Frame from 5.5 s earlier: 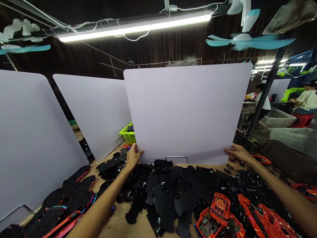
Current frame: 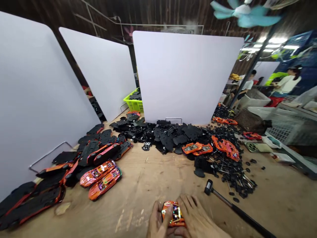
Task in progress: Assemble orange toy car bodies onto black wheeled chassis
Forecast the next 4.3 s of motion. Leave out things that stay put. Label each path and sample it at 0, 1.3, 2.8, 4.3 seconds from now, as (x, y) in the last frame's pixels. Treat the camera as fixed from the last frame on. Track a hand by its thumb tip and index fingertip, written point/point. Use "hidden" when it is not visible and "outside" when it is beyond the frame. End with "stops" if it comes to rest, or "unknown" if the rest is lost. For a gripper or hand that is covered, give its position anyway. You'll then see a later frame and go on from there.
small black-handled mallet: (238, 210) (238, 210) (238, 210) (229, 237)
orange toy car body: (173, 213) (192, 216) (196, 222) outside
black toy car chassis: hidden (195, 219) (196, 229) outside
left hand: (171, 204)/(166, 211) (198, 224)/(191, 219) (190, 221)/(191, 218) outside
right hand: (173, 233)/(174, 201) (192, 223)/(194, 211) (196, 226)/(197, 217) outside/(204, 236)

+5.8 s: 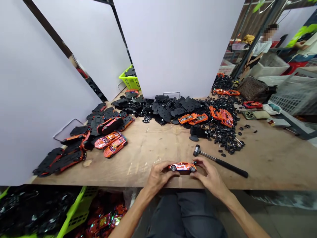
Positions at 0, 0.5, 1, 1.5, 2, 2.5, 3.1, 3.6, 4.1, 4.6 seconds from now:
orange toy car body: (183, 166) (183, 164) (178, 170) (83, 131) hidden hidden hidden hidden hidden hidden
black toy car chassis: (183, 171) (183, 169) (177, 175) (83, 135) (93, 135) stops
orange toy car body: (187, 118) (187, 118) (187, 118) (187, 118) (185, 117) (177, 141) (177, 141) (177, 141) (177, 141) (174, 137)
black toy car chassis: hidden hidden hidden hidden hidden (165, 113) (173, 143) (172, 164) (175, 162) (169, 170)
metal axle with black wheels: hidden hidden hidden hidden hidden hidden (222, 129) (174, 163) (171, 162) (159, 170)
left hand: (179, 172)/(179, 165) (179, 170)/(177, 164) (178, 178)/(175, 173) (100, 130)/(95, 130) (116, 127)/(107, 120) (169, 117)/(170, 114) (166, 137)/(165, 140) (177, 157)/(174, 160) (173, 161)/(167, 164) (166, 167)/(159, 168)
right hand: (193, 170)/(193, 161) (191, 168)/(193, 163) (188, 174)/(185, 165) (196, 150)/(195, 143) (190, 117)/(186, 117) (208, 132)/(203, 126) (219, 126)/(218, 125) (180, 170)/(172, 169) (178, 170)/(171, 167) (171, 145)/(167, 128)

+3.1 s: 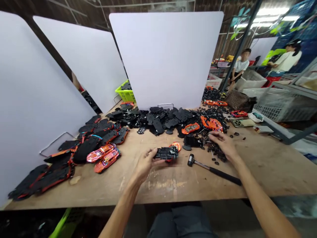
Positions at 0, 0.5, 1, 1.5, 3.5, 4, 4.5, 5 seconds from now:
orange toy car body: (174, 149) (174, 149) (174, 149) (168, 147) hidden (164, 172) (159, 178) (159, 178)
black toy car chassis: (166, 153) (166, 175) (169, 173) (163, 183) hidden (160, 178) (158, 185) (157, 186)
metal axle with black wheels: (212, 138) (168, 174) (165, 174) (153, 183) hidden hidden hidden hidden
left hand: (159, 148)/(159, 151) (170, 168)/(168, 171) (167, 173)/(162, 177) (159, 179)/(153, 181) unknown
right hand: (209, 135)/(209, 133) (173, 181)/(166, 181) (172, 181)/(165, 179) (164, 155)/(160, 139) unknown

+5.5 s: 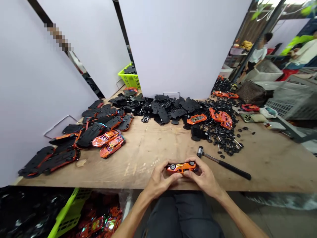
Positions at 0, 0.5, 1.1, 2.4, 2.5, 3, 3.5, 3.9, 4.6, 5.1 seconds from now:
small black-handled mallet: (223, 164) (223, 164) (223, 164) (223, 164) (224, 165) (208, 173) (207, 169) (215, 178) (214, 161) (214, 161)
orange toy car body: (181, 168) (186, 170) (181, 166) (178, 186) (173, 197) (169, 204) (169, 203) (169, 201) (180, 172) (178, 172)
black toy car chassis: (181, 165) (189, 166) (185, 162) (184, 186) (182, 199) (177, 195) (177, 194) (176, 194) (182, 179) (180, 176)
left hand: (180, 172)/(180, 167) (188, 176)/(186, 169) (188, 173)/(182, 164) (188, 198)/(186, 191) (184, 204)/(189, 202) (178, 197)/(186, 193) (176, 195)/(184, 191) (178, 194)/(185, 190) (182, 181)/(180, 163) (181, 177)/(182, 168)
right hand: (185, 170)/(185, 163) (188, 168)/(187, 165) (189, 174)/(193, 158) (203, 164)/(200, 158) (211, 159)/(210, 155) (204, 180)/(188, 170) (201, 174)/(187, 167) (204, 175)/(193, 169) (186, 178)/(187, 170) (188, 173)/(187, 168)

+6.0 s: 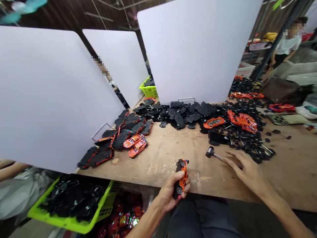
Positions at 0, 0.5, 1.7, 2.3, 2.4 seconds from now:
black toy car chassis: (179, 178) (125, 126) (129, 125) stops
black toy car chassis: hidden hidden (191, 152) (199, 164) (201, 165)
metal axle with black wheels: hidden hidden hidden (222, 135) (203, 153)
left hand: (184, 173)/(187, 178) (130, 129)/(123, 123) (191, 146)/(186, 144) (193, 159)/(188, 159) (195, 159)/(191, 160)
right hand: (226, 158)/(224, 152) (227, 166)/(223, 159) (231, 136)/(227, 128) (224, 138)/(220, 133) (207, 158)/(201, 154)

